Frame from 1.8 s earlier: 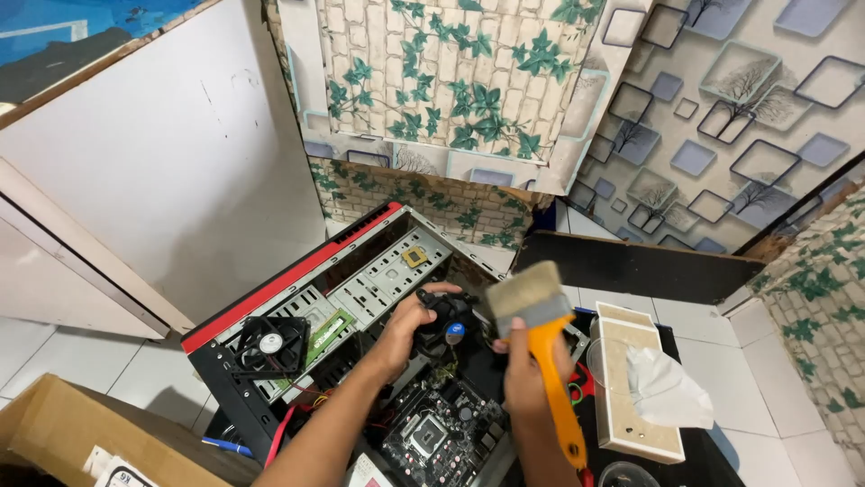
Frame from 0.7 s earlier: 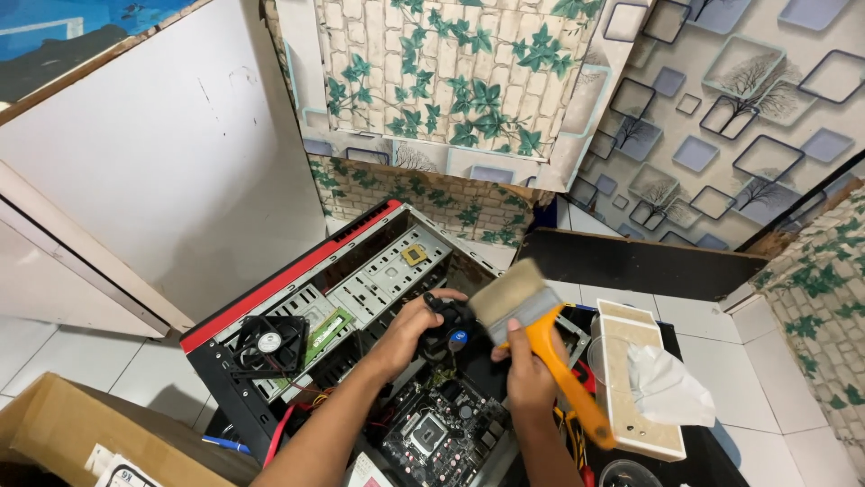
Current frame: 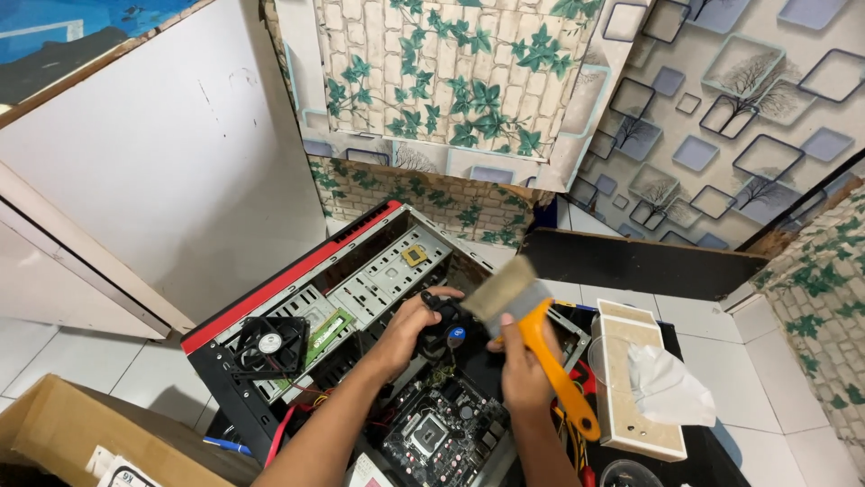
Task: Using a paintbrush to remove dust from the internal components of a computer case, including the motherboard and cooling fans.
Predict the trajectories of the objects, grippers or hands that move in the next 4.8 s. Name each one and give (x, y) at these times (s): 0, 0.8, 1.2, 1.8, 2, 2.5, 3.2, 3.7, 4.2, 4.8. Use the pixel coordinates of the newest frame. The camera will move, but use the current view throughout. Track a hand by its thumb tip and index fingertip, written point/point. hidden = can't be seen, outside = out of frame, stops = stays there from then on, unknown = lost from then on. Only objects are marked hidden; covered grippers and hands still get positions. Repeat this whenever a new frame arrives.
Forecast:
orange-handled paintbrush: (532, 331) (544, 334) (523, 337) (517, 336) (523, 334) (528, 333) (533, 339) (525, 335) (544, 342) (519, 345)
right hand: (506, 320)/(512, 304) (519, 319)/(528, 303) (495, 330)/(494, 320) (491, 326)/(490, 318) (498, 322)/(498, 315) (501, 323)/(506, 311) (503, 328)/(504, 321) (500, 325)/(503, 316) (516, 327)/(523, 319) (488, 340)/(487, 338)

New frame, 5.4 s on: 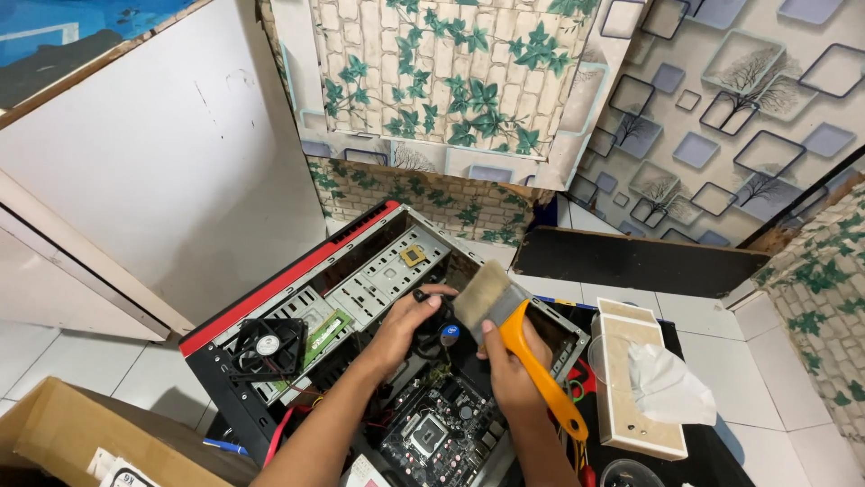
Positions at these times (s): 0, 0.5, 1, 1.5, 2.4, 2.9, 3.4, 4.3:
orange-handled paintbrush: (512, 334) (541, 345) (545, 340) (522, 342) (542, 344) (547, 346) (531, 350) (518, 341)
right hand: (486, 325)/(489, 314) (512, 333)/(514, 321) (515, 330)/(516, 320) (492, 336)/(493, 331) (517, 325)/(524, 318) (518, 331)/(521, 318) (500, 338)/(498, 335) (493, 332)/(492, 323)

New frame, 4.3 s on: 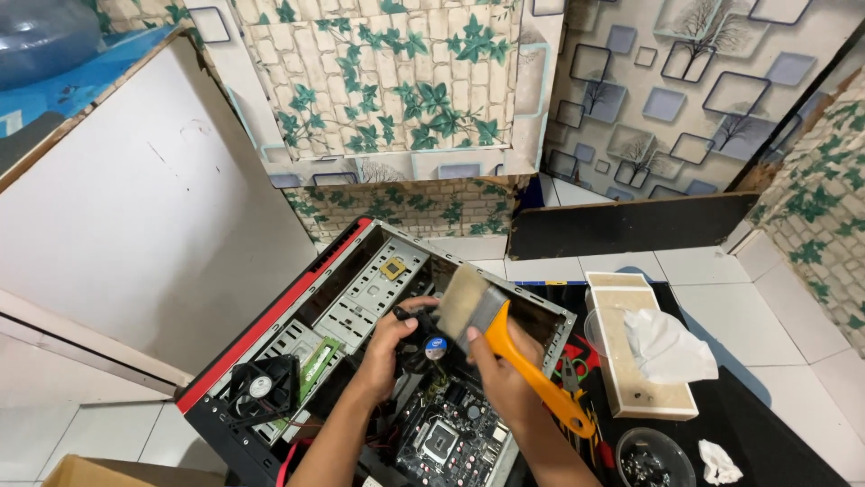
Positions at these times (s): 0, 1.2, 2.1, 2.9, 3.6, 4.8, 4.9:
orange-handled paintbrush: (499, 338) (511, 338) (517, 335) (496, 334) (520, 336) (513, 336) (508, 337)
right hand: (472, 335)/(471, 325) (484, 334)/(482, 330) (487, 327)/(490, 320) (468, 334)/(470, 324) (491, 325)/(502, 307) (485, 329)/(488, 313) (480, 330)/(482, 321)

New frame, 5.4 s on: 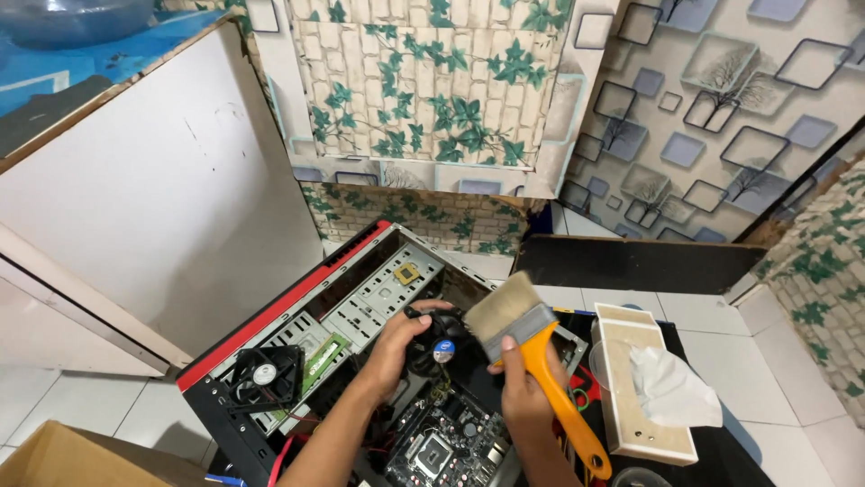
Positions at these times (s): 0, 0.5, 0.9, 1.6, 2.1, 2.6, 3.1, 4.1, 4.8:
orange-handled paintbrush: (534, 354) (537, 355) (531, 354) (538, 358) (525, 354) (538, 357) (511, 354) (511, 351) (514, 360)
right hand: (505, 344)/(512, 327) (509, 341)/(516, 323) (503, 345)/(503, 332) (509, 344)/(514, 334) (496, 347)/(497, 341) (508, 345)/(511, 335) (485, 345)/(486, 342) (482, 347)/(485, 331) (480, 358)/(483, 358)

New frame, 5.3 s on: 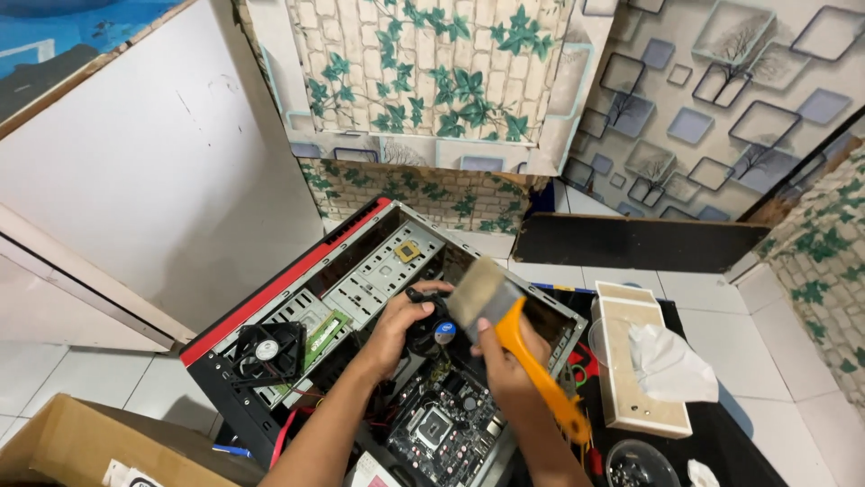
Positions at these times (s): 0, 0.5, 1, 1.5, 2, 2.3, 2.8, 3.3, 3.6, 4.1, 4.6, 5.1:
orange-handled paintbrush: (508, 333) (529, 328) (508, 331) (523, 335) (510, 333) (529, 332) (520, 336) (520, 333) (538, 332) stops
right hand: (480, 327)/(482, 314) (499, 321)/(505, 307) (482, 324)/(482, 319) (491, 330)/(493, 321) (483, 329)/(482, 326) (501, 320)/(503, 323) (491, 322)/(496, 344) (488, 318)/(493, 354) (505, 312)/(504, 342) (501, 320)/(500, 333) (503, 323)/(504, 323) (508, 320)/(511, 310)

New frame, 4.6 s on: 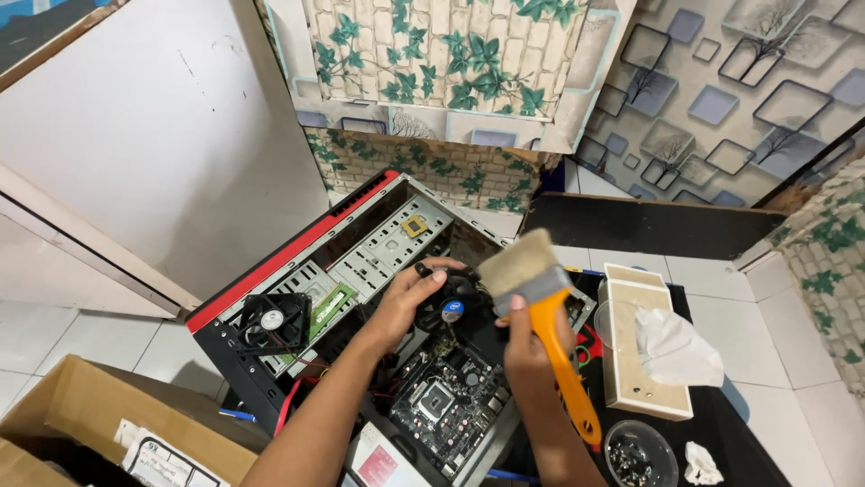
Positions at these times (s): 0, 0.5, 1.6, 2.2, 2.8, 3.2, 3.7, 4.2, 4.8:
orange-handled paintbrush: (543, 318) (546, 317) (518, 314) (537, 326) (512, 317) (512, 315) (516, 313) (542, 324) (514, 315)
right hand: (513, 304)/(513, 304) (517, 302)/(521, 291) (487, 310)/(490, 303) (505, 320)/(509, 327) (485, 314)/(484, 312) (483, 314)/(480, 309) (486, 311)/(484, 306) (512, 312)/(512, 303) (484, 316)/(484, 305)

